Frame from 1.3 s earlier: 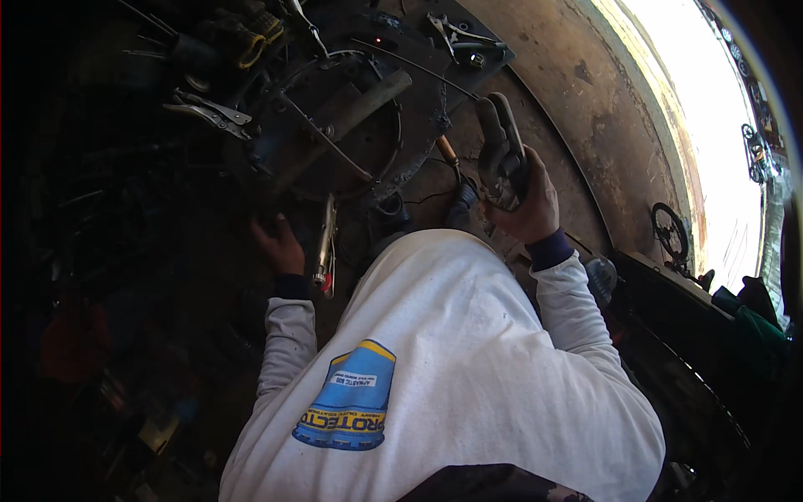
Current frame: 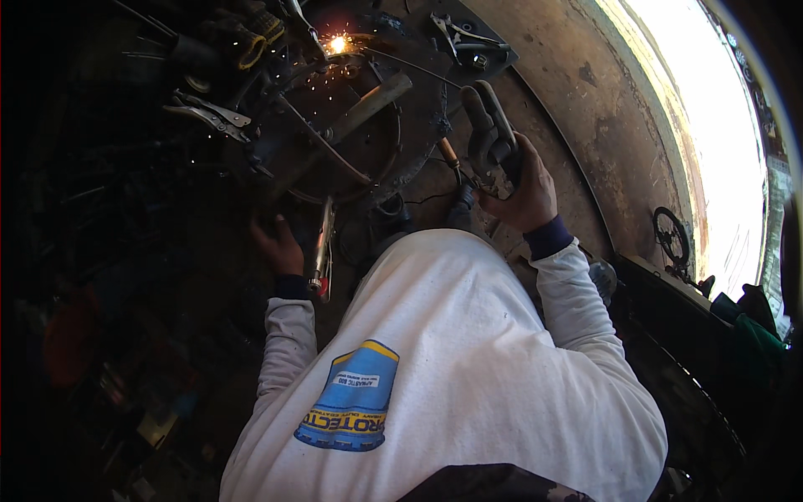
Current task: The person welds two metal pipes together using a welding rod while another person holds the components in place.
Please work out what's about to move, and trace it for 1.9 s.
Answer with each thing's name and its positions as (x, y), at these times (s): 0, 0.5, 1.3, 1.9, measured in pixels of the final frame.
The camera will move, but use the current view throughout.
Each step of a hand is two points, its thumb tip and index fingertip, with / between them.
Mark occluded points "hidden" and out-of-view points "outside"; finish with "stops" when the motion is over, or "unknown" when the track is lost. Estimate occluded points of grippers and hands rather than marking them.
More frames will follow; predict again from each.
black electrode holder with welding rod: (491, 131) (517, 134) (524, 157) (518, 170)
right hand: (480, 192)/(515, 131) (490, 192)/(534, 135) (498, 212)/(543, 160) (496, 223)/(542, 171)

